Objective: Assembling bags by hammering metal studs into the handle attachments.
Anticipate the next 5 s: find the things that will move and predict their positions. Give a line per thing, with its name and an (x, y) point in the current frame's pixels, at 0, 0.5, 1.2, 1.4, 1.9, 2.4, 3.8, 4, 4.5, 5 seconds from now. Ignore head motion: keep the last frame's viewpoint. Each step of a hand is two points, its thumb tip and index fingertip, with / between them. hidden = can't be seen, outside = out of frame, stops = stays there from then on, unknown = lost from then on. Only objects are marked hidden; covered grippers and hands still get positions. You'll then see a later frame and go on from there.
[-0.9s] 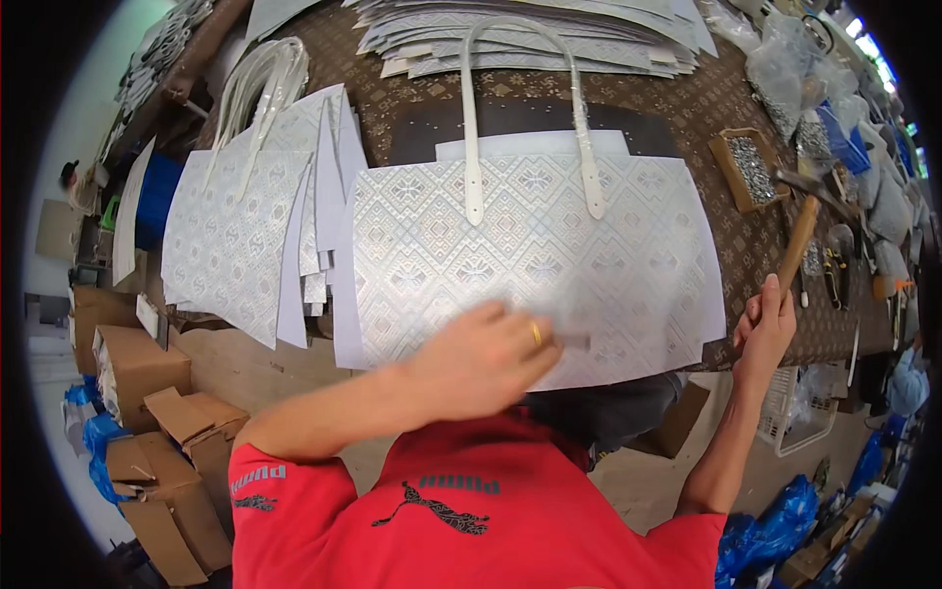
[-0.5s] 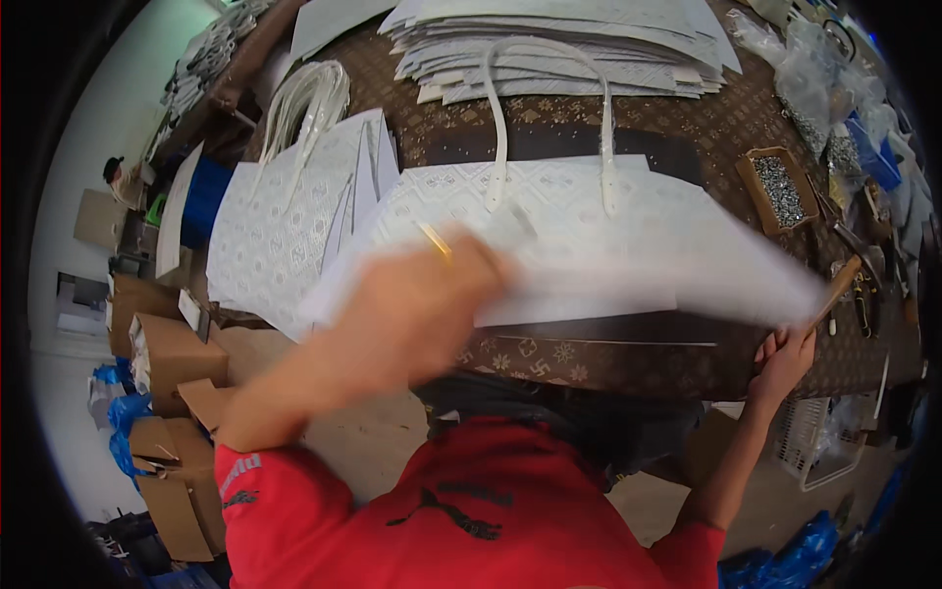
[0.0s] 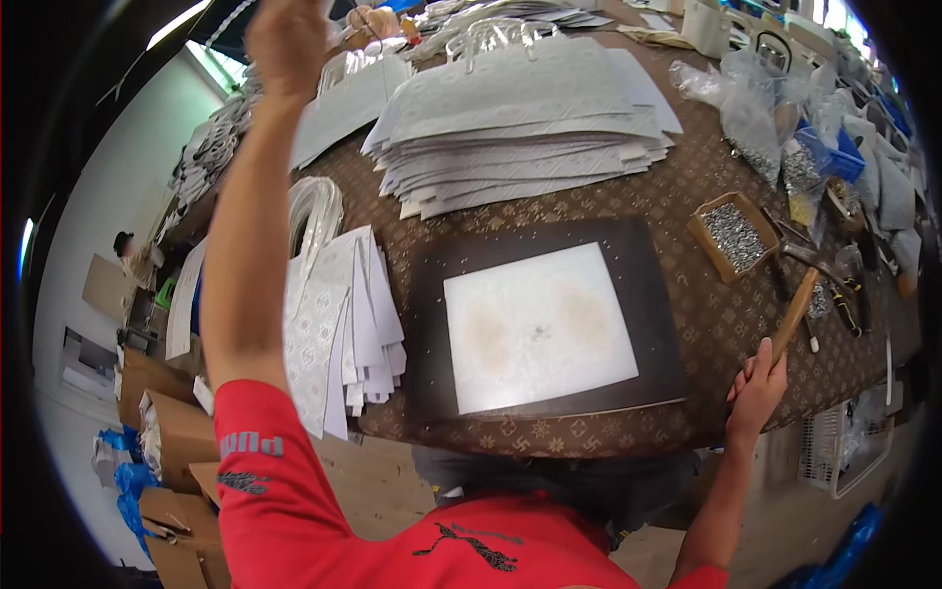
white patterned bag panel with handle: (499, 178) (495, 92) (499, 105) (499, 105) (499, 105) (499, 105) hidden hidden hidden hidden
white patterned bag panel with handle: (308, 321) (308, 321) (308, 321) (266, 368) (190, 305) (503, 360) (537, 378) stops
wooden-handled claw hammer: (796, 308) (798, 312) (795, 301) (801, 313) (809, 312) (803, 317) (679, 312) (657, 303) (651, 264) (618, 285)
thin metal punch: (479, 200) (485, 126) (262, 395) (268, 393) (156, 328) (590, 436) (469, 273) (472, 274) (473, 272) (458, 281)
left hand: outside (489, 154)/(495, 140) (270, 413)/(270, 396) (274, 412)/(277, 395) (192, 340)/(192, 334) (560, 451)/(566, 442) (477, 283)/(478, 277) (478, 284)/(477, 280) (481, 289)/(474, 282) (467, 287)/(465, 287)
right hand: (770, 338)/(760, 353) (771, 339)/(761, 355) (772, 325)/(767, 334) (775, 329)/(770, 338) (782, 332)/(776, 346) (773, 338)/(771, 358) (639, 383)/(637, 379) (623, 378)/(623, 383) (573, 327)/(581, 323) (602, 378)/(611, 391)

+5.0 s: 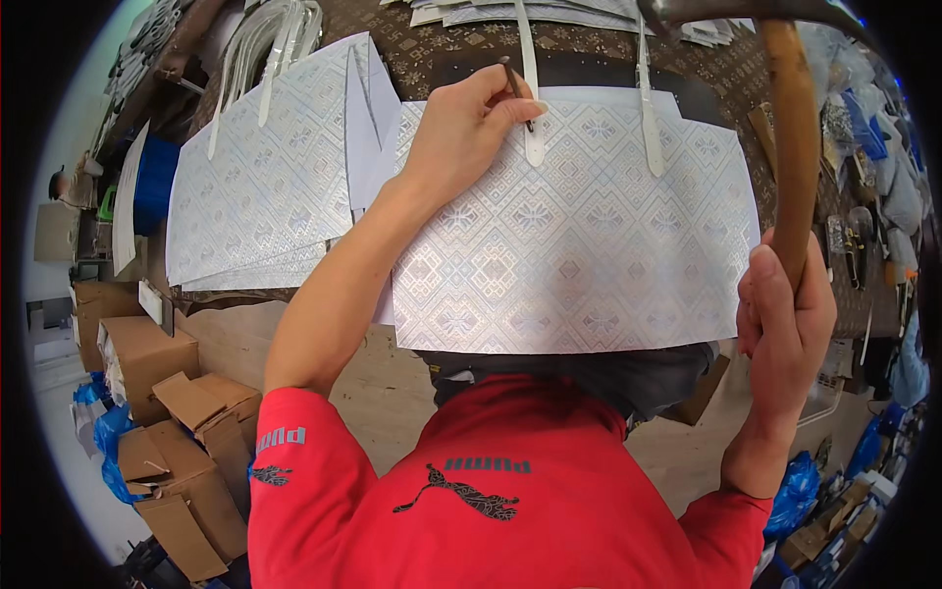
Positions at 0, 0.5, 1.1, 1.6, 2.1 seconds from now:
wooden-handled claw hammer: (796, 147) (752, 149) (755, 119) (862, 193) (844, 191)
thin metal punch: (517, 91) (526, 113) (526, 119) (641, 89) (648, 99)
left hand: (532, 100)/(523, 101) (540, 127)/(530, 127) (546, 130)/(529, 127) (649, 103)/(636, 100) (659, 113)/(646, 109)
right hand: (762, 242)/(757, 260) (727, 258)/(729, 266) (745, 228)/(737, 229) (827, 272)/(814, 263) (812, 265)/(802, 266)

